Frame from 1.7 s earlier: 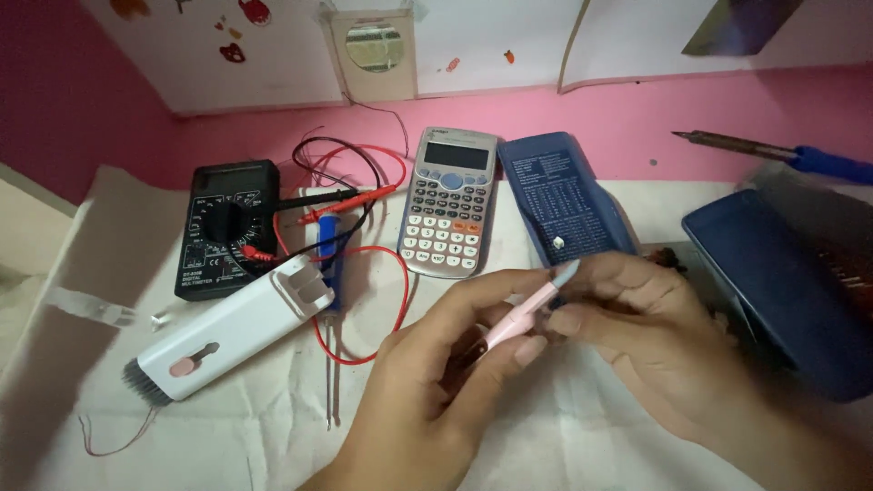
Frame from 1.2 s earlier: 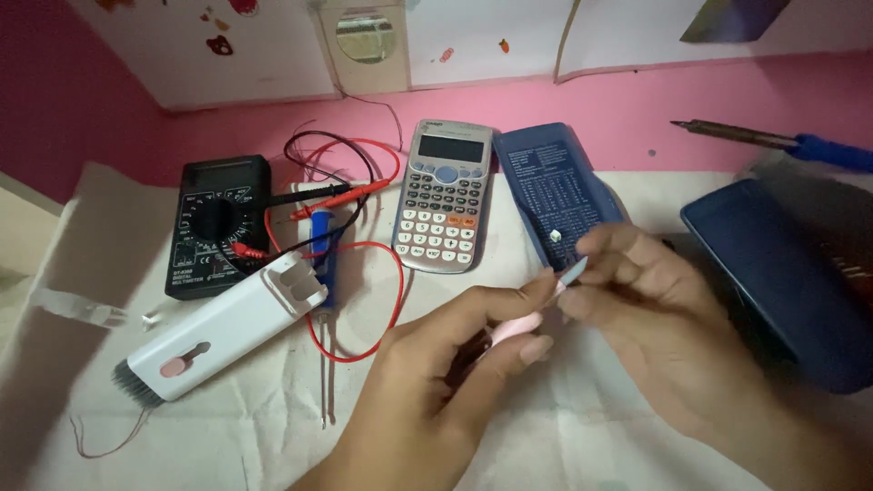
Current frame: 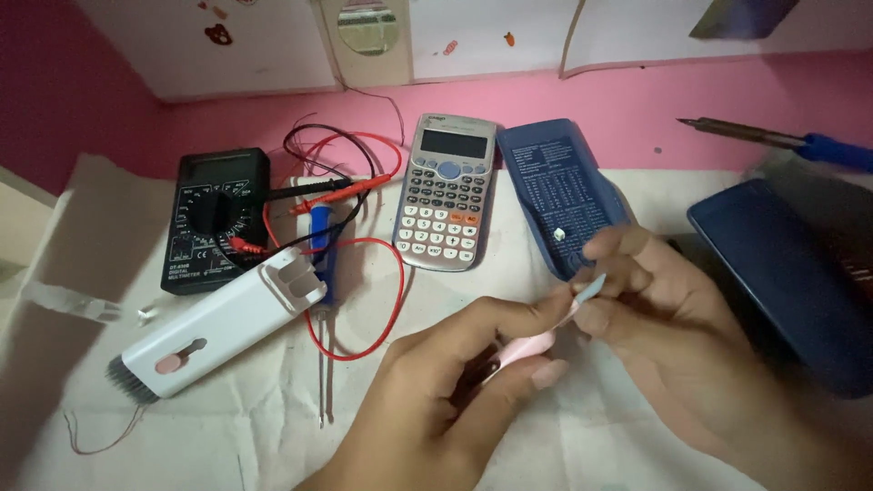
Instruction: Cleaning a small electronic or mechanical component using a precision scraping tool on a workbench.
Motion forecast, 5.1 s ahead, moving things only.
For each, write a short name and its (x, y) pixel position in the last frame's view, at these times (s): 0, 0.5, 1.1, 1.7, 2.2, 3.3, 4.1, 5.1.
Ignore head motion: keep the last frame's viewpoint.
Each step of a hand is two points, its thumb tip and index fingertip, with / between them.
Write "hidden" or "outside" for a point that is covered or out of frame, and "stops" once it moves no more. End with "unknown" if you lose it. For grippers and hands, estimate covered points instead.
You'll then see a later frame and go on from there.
pink cleaning pen with grey tip: (532, 345) (538, 352) (534, 356) (500, 320) (535, 357) stops
small black calculator key: hidden hidden hidden (574, 304) hidden hidden (582, 317) (581, 321)
left hand: (553, 369)/(566, 318) (561, 379)/(567, 333) (555, 379)/(562, 334) (515, 344)/(529, 281) (557, 375)/(555, 341) (561, 384)/(563, 331) (558, 369)/(559, 327) (556, 375)/(561, 330)
right hand: (588, 318)/(593, 255) (569, 333)/(578, 265) (573, 336)/(581, 269) (590, 313)/(576, 295) (586, 331)/(576, 301) (602, 321)/(561, 304) (586, 334)/(593, 272) (586, 332)/(591, 273)

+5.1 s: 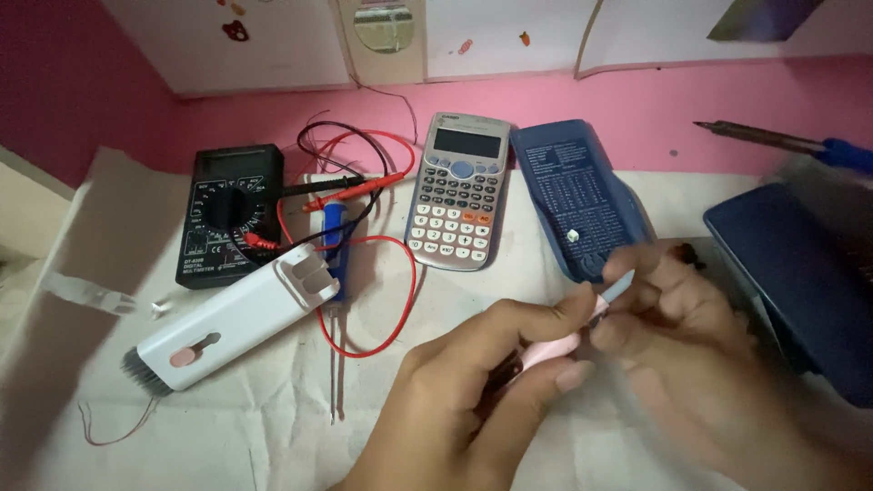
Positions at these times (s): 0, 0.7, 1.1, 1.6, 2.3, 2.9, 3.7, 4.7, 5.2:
pink cleaning pen with grey tip: (557, 348) (550, 344) (494, 299) (476, 281) (487, 281) (490, 284) (495, 288) (544, 341) (551, 353)
small black calculator key: (597, 319) (586, 318) (598, 237) hidden hidden hidden hidden hidden hidden
left hand: (578, 372)/(584, 327) (574, 366)/(580, 320) (513, 318)/(520, 272) (497, 301)/(501, 246) (501, 302)/(503, 254) (506, 306)/(507, 258) (511, 310)/(516, 263) (568, 371)/(573, 300) (568, 367)/(581, 307)
right hand: (603, 331)/(609, 271) (569, 336)/(568, 300) (598, 238)/(608, 229) (631, 224)/(634, 211) (693, 253)/(684, 257) (693, 263)/(686, 274) (623, 271)/(590, 242) (582, 332)/(575, 298) (601, 326)/(599, 296)

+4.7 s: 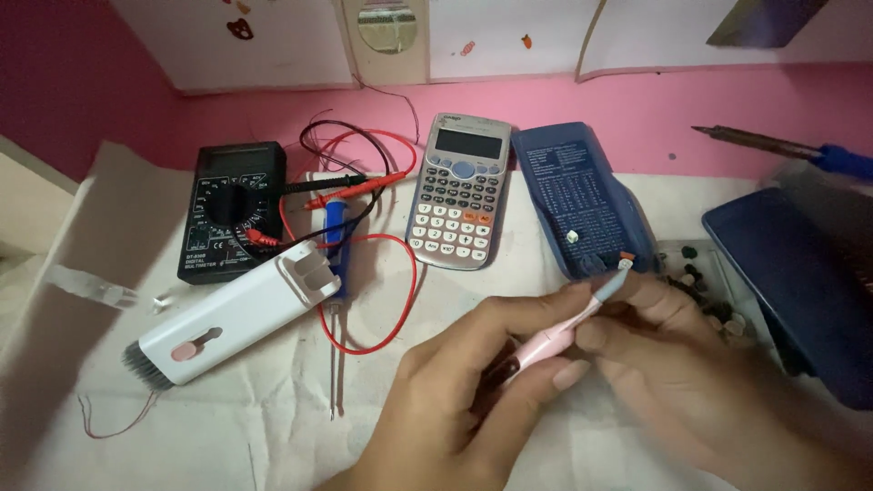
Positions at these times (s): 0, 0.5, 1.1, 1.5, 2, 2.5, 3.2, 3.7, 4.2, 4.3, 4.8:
left hand: (573, 370)/(578, 301) (573, 366)/(586, 308) (571, 368)/(571, 327) (581, 373)/(575, 345) (566, 359)/(576, 315) (574, 370)/(578, 342) (567, 364)/(570, 341) (570, 361)/(576, 347) (570, 360)/(585, 333) (555, 348)/(575, 316) (573, 366)/(582, 340)
right hand: (584, 334)/(578, 300) (604, 328)/(602, 298) (598, 336)/(617, 312) (589, 340)/(636, 317) (591, 335)/(652, 327) (600, 337)/(659, 331) (592, 337)/(662, 330) (595, 339)/(658, 325) (589, 334)/(655, 325) (593, 340)/(657, 332) (597, 338)/(668, 330)

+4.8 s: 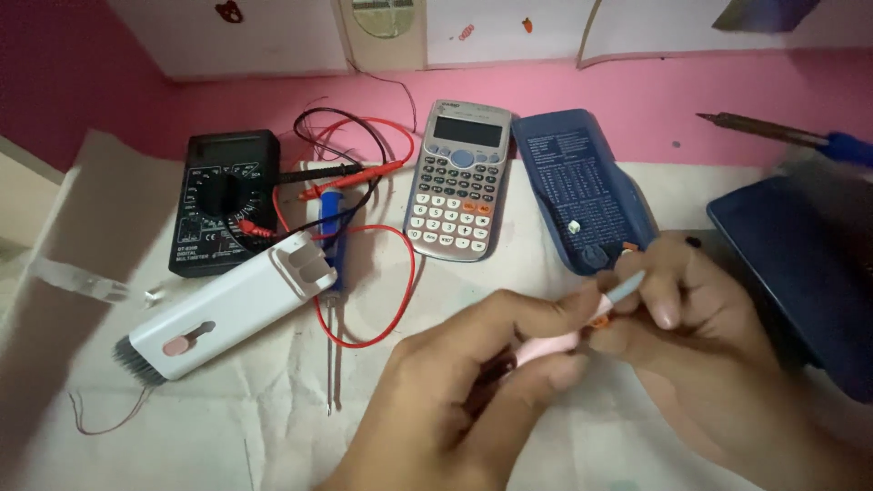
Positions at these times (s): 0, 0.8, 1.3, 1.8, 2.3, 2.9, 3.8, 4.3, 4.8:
left hand: (576, 362)/(584, 336) (562, 354)/(580, 325) (569, 360)/(578, 338) (572, 364)/(574, 345) (584, 374)/(586, 355) (584, 380)/(606, 343) (561, 362)/(585, 329) (570, 372)/(590, 331) (563, 371)/(582, 339)

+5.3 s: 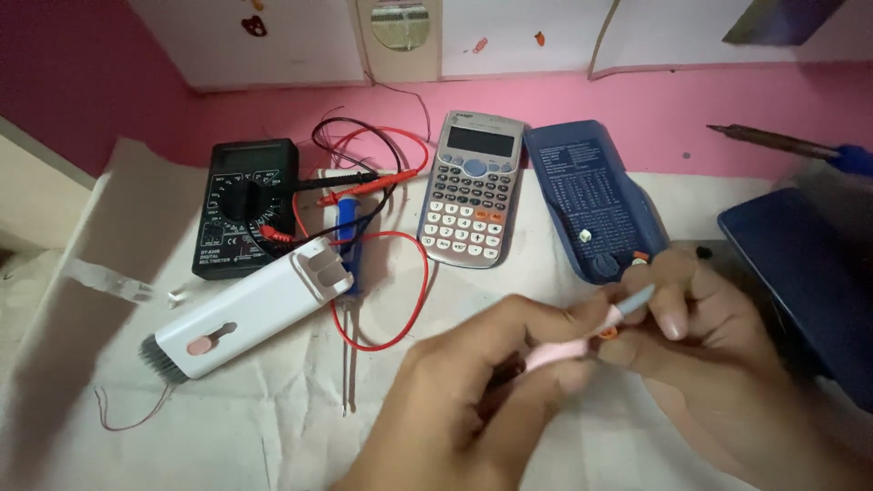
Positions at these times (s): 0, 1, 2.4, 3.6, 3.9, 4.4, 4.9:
pink cleaning pen with grey tip: (562, 351) (541, 323) (569, 359) (569, 344) (566, 347) (569, 350) (573, 354)
small orange calculator key: (608, 333) (595, 306) hidden (603, 324) (609, 324) (612, 329) hidden
left hand: (582, 369)/(599, 340) (564, 338)/(576, 286) (601, 372)/(590, 371) (593, 363)/(608, 318) (594, 363)/(605, 323) (595, 370)/(601, 342) (604, 372)/(612, 337)
right hand: (607, 344)/(680, 334) (602, 328)/(594, 305) (604, 340)/(624, 327) (613, 337)/(604, 314) (609, 341)/(619, 321) (615, 347)/(632, 322) (604, 347)/(596, 314)

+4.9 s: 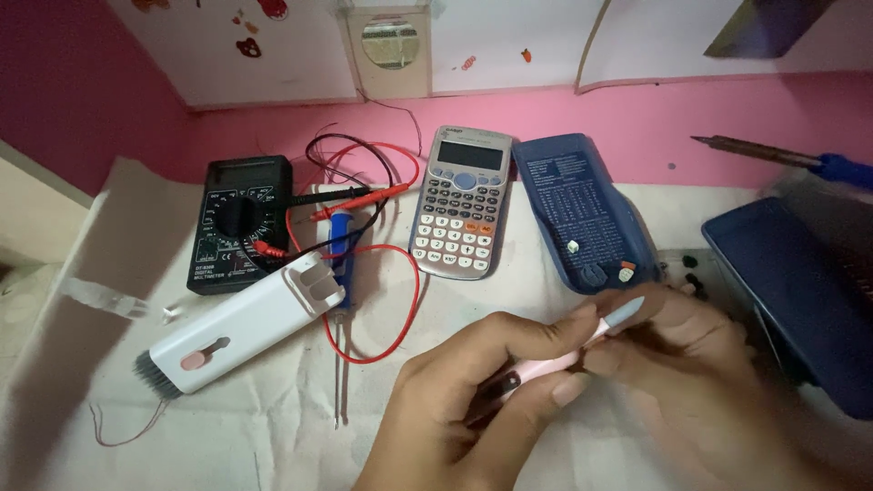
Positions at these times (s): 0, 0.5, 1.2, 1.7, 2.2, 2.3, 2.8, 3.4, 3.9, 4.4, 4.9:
pink cleaning pen with grey tip: (551, 364) (551, 366) (547, 365) (533, 342) (527, 339) (528, 340) (531, 342) (536, 349) (542, 355) stops
small orange calculator key: hidden hidden hidden (595, 302) (586, 309) (584, 311) (576, 317) (583, 326) (588, 329) (592, 333) (584, 336)
left hand: (580, 381)/(588, 347) (577, 382)/(584, 353) (575, 382)/(575, 361) (556, 366)/(571, 310) (549, 356)/(563, 306) (552, 359)/(564, 314) (558, 362)/(569, 315) (562, 367)/(575, 326) (570, 376)/(579, 335) stops
right hand: (590, 356)/(582, 323) (597, 350)/(596, 315) (610, 339)/(603, 305) (614, 319)/(589, 287) (597, 321)/(568, 298) (596, 323)/(571, 301) (594, 329)/(574, 303) (587, 337)/(582, 302) (600, 335)/(598, 289) (589, 351)/(584, 315) (580, 354)/(588, 329)

